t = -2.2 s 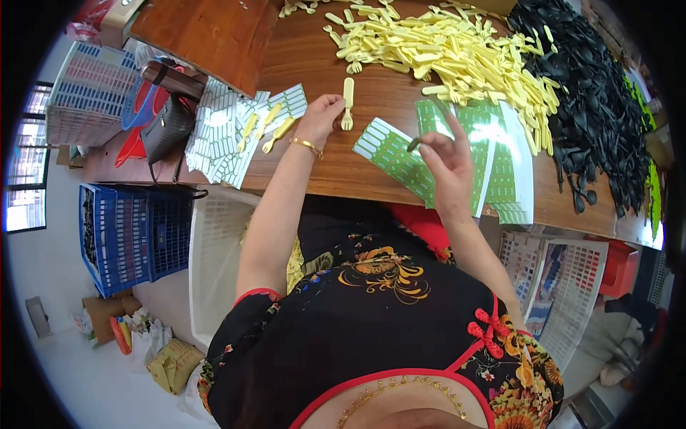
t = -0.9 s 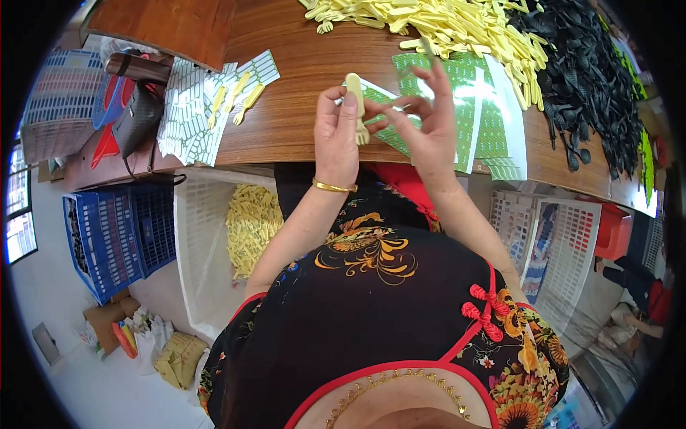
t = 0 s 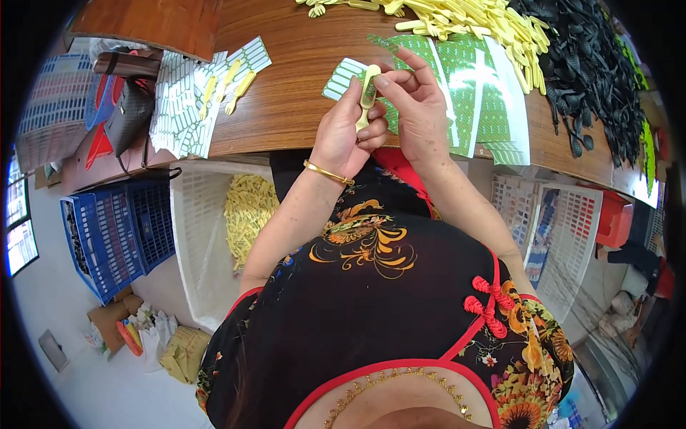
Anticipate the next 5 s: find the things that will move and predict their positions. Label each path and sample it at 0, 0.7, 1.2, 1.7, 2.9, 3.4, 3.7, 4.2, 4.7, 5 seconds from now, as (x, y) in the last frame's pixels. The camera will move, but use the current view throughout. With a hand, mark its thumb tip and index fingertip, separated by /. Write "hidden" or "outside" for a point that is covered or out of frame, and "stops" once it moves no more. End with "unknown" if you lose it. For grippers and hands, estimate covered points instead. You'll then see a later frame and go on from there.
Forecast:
yellow plastic fork: hidden hidden hidden hidden (395, 25) (380, 79) (374, 87) (369, 100) (369, 106) (371, 107)
small green sticker: (382, 42) (384, 40) (385, 38) (401, 34) (449, 42) (424, 38) (402, 39) (379, 87) (378, 97) (378, 99)
left hand: (353, 79)/(381, 79) (358, 79)/(386, 74) (374, 98)/(390, 77) (380, 98)/(394, 91) (392, 34)/(384, 32) (384, 78)/(388, 72) (360, 96)/(368, 91) (364, 93)/(385, 102) (358, 86)/(382, 104) (365, 90)/(380, 109)
right hand: (381, 81)/(394, 51) (381, 80)/(397, 48) (382, 78)/(397, 46) (384, 76)/(408, 42) (437, 71)/(453, 50) (412, 81)/(431, 47) (398, 84)/(410, 44) (400, 81)/(398, 78) (389, 92)/(394, 87) (390, 93)/(396, 89)

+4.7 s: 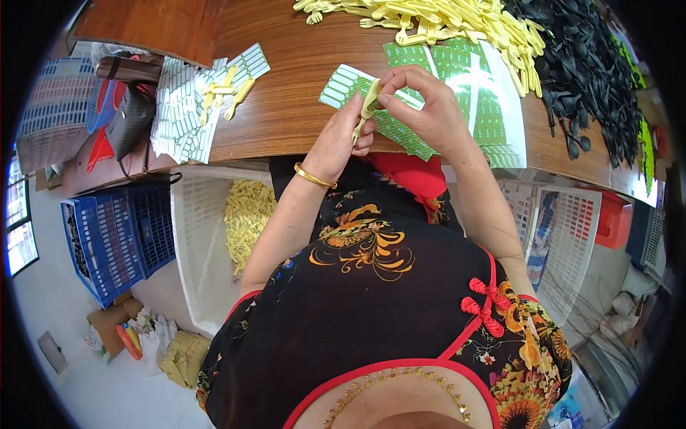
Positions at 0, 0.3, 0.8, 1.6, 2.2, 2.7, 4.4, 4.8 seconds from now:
yellow plastic fork: (366, 112) (368, 113) (370, 113) (374, 103) (226, 78) hidden hidden hidden
green sticker sheet: (388, 120) (388, 120) (388, 120) (388, 120) (383, 108) (390, 104) (374, 126) (373, 136)
left hand: (355, 93)/(379, 110) (362, 96)/(377, 115) (367, 102)/(379, 115) (379, 111)/(393, 123) (264, 86)/(242, 77) (342, 102)/(327, 87) (363, 94)/(377, 89) (340, 89)/(363, 84)
right hand: (385, 98)/(390, 93) (386, 99)/(392, 95) (385, 98)/(392, 92) (389, 90)/(401, 81) (403, 158)/(393, 116) (412, 137)/(405, 122) (400, 108)/(403, 94) (402, 115)/(401, 107)

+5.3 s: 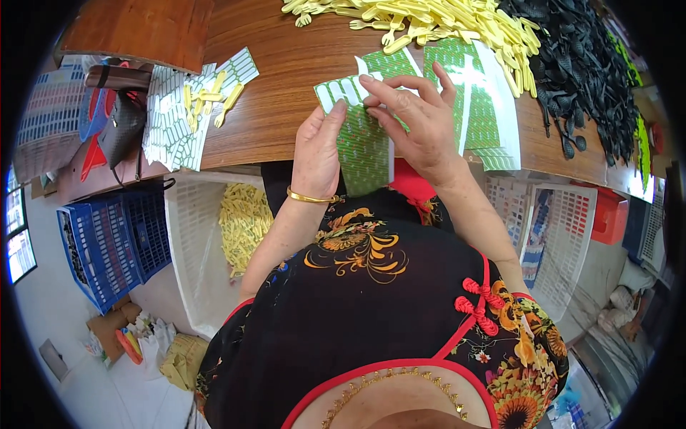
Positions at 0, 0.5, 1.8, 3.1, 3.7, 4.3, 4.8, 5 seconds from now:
yellow plastic fork: (399, 44) (399, 44) (399, 44) (393, 112) (367, 118) (372, 123) (376, 120) (377, 129)
green sticker sheet: (359, 136) (364, 137) (359, 88) stops
small green sticker: hidden hidden (445, 93) (390, 88) (375, 117) (378, 118) (382, 118) (382, 125)
small green sticker: hidden hidden (476, 60) (399, 47) (376, 54) (380, 56) (386, 54) (395, 60)
small green sticker: hidden hidden (514, 61) (448, 22) (410, 19) hidden hidden hidden
left hand: (338, 103)/(353, 92) (341, 106)/(357, 96) (317, 70)/(298, 56) (390, 120)/(396, 113) (351, 94)/(385, 115) (361, 98)/(388, 123) (386, 125)/(399, 127) (375, 135)/(393, 135)
right hand: (378, 108)/(363, 77) (381, 113)/(368, 85) (459, 100)/(517, 71) (415, 90)/(461, 33) (392, 109)/(418, 28) (398, 106)/(424, 29) (394, 110)/(417, 36) (418, 91)/(466, 41)

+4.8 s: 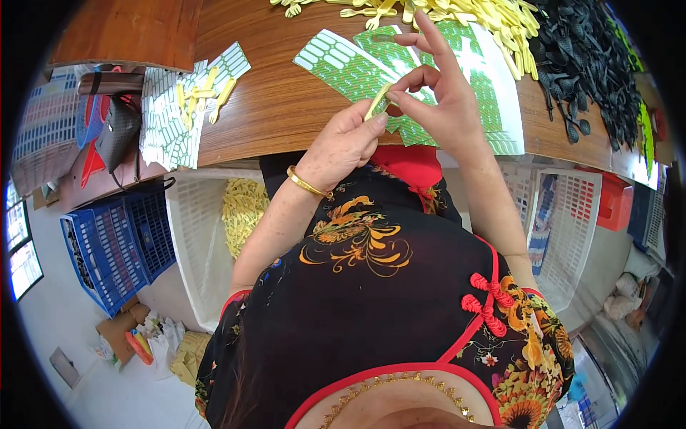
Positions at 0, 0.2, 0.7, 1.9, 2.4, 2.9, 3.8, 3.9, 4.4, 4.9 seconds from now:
yellow plastic fork: (374, 106) (375, 116) (225, 74) (225, 74) (225, 74) (225, 74) hidden hidden hidden hidden
yellow plastic fork: hidden hidden hidden (375, 12) (375, 12) (375, 12) (375, 12) (375, 12) (367, 31) (355, 63)
small green sticker: (383, 38) (392, 44) (412, 60) (386, 99) (385, 94) (388, 93) hidden hidden hidden hidden
small green sticker: hidden hidden (466, 22) (421, 19) (414, 16) (414, 19) hidden hidden hidden (380, 73)
left hand: (385, 112)/(399, 114) (374, 122)/(394, 122) (354, 37)/(343, 24) (364, 75)/(395, 101) (371, 75)/(396, 99) (387, 92)/(402, 101) (356, 35)/(365, 18) (372, 26)/(379, 12) (361, 17)/(361, 6) (336, 46)/(380, 63)
right hand: (393, 96)/(415, 19) (418, 76)/(467, 23) (424, 79)/(467, 33) (405, 93)/(423, 31) (402, 87)/(419, 28) (402, 88)/(419, 32) (412, 84)/(428, 45) (408, 86)/(423, 47) (408, 85)/(426, 50) (395, 67)/(396, 59)

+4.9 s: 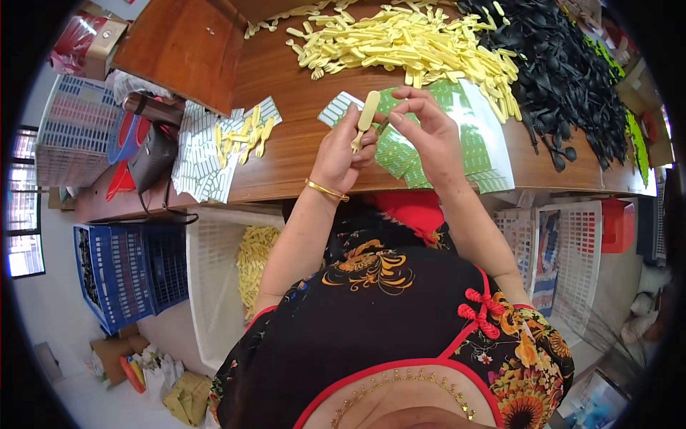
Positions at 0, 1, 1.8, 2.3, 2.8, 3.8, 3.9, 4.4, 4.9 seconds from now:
yellow plastic fork: (366, 118) (377, 126) (383, 125) hidden hidden hidden hidden hidden hidden
green sticker sheet: (384, 139) (384, 139) (384, 139) (366, 130) (372, 128) (385, 140) (386, 141) (390, 145) (386, 138)
left hand: (351, 105)/(385, 118) (367, 110)/(392, 124) (379, 122)/(395, 139) (261, 127)/(246, 115) (350, 107)/(336, 91) (341, 113)/(358, 111) (348, 112)/(363, 110) (371, 123)/(384, 118) (354, 119)/(365, 121)
right hand: (394, 119)/(395, 113) (393, 110)/(393, 105) (394, 108)/(399, 89) (397, 151)/(395, 140) (386, 171)/(386, 146) (369, 132)/(362, 118) (373, 133)/(367, 121) (385, 134)/(384, 129) (384, 138)/(380, 131)

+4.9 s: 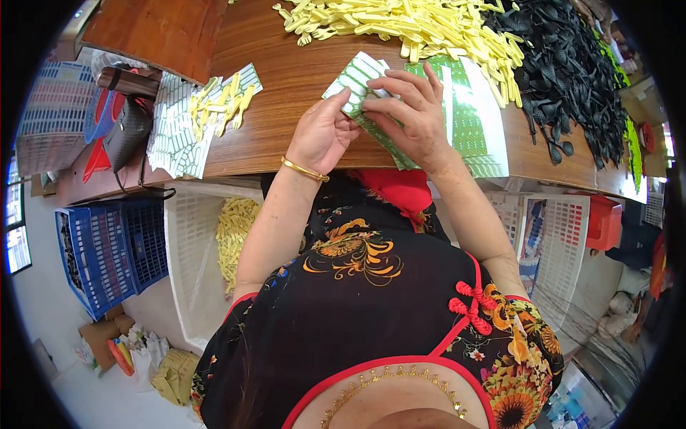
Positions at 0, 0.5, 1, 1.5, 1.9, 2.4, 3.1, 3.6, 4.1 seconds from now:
small green sticker: hidden hidden hidden (390, 95) (383, 98) (395, 91) (390, 99) (362, 109) (357, 121)
small green sticker: hidden hidden hidden (411, 68) (400, 70) (419, 66) (410, 71) (372, 74) (366, 83)
bunch of yellow plastic forks: hidden hidden hidden (318, 22) (335, 28) (344, 75) (330, 81) stops
left hand: (343, 90)/(356, 93) (343, 88)/(369, 83) (344, 85)/(364, 77) (312, 41)/(302, 32) (333, 49)/(333, 29) (329, 102)/(332, 79) (342, 96)/(328, 79) (319, 123)/(329, 114) (341, 126)/(356, 116)
right hand: (376, 113)/(372, 105) (376, 115)/(357, 92) (399, 118)/(410, 83) (401, 99)/(417, 75) (393, 102)/(407, 76) (406, 96)/(424, 72) (406, 99)/(418, 76) (380, 105)/(385, 78) (370, 118)/(376, 84)

